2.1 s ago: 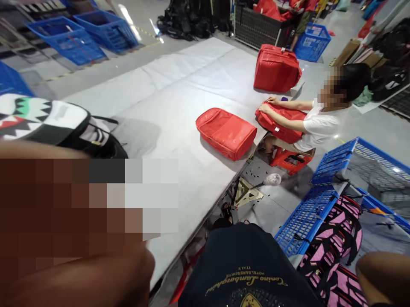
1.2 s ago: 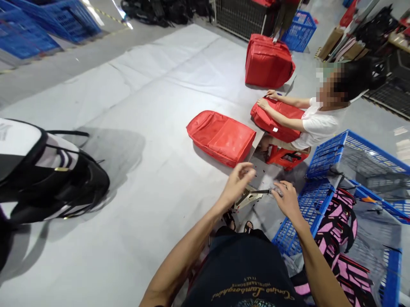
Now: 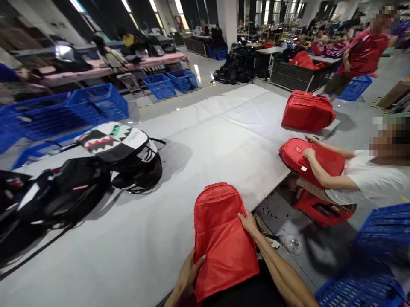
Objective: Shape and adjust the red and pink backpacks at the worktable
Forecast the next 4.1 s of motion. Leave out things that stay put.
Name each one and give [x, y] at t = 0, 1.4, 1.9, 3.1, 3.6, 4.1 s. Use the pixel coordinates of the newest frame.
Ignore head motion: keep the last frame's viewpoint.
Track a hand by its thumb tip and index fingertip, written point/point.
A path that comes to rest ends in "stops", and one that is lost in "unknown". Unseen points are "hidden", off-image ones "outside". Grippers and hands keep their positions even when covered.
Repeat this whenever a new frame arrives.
red-lined pink and black backpack: [222, 239] [224, 218] [224, 217] [215, 230] [209, 222] [248, 270]
left hand: [206, 252]/[204, 248] [187, 250]/[187, 245] [191, 245]/[190, 238] [205, 272]/[213, 268] unknown

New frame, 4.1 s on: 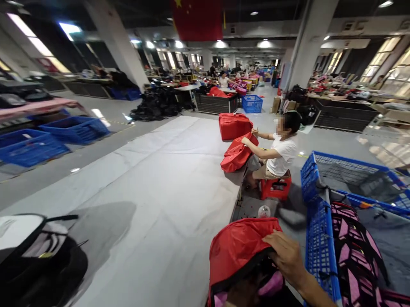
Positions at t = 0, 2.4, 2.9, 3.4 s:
red-lined pink and black backpack: [245, 258] [258, 236] [253, 230] [253, 236]
right hand: [265, 251]/[259, 242] [279, 205]/[274, 208] unknown

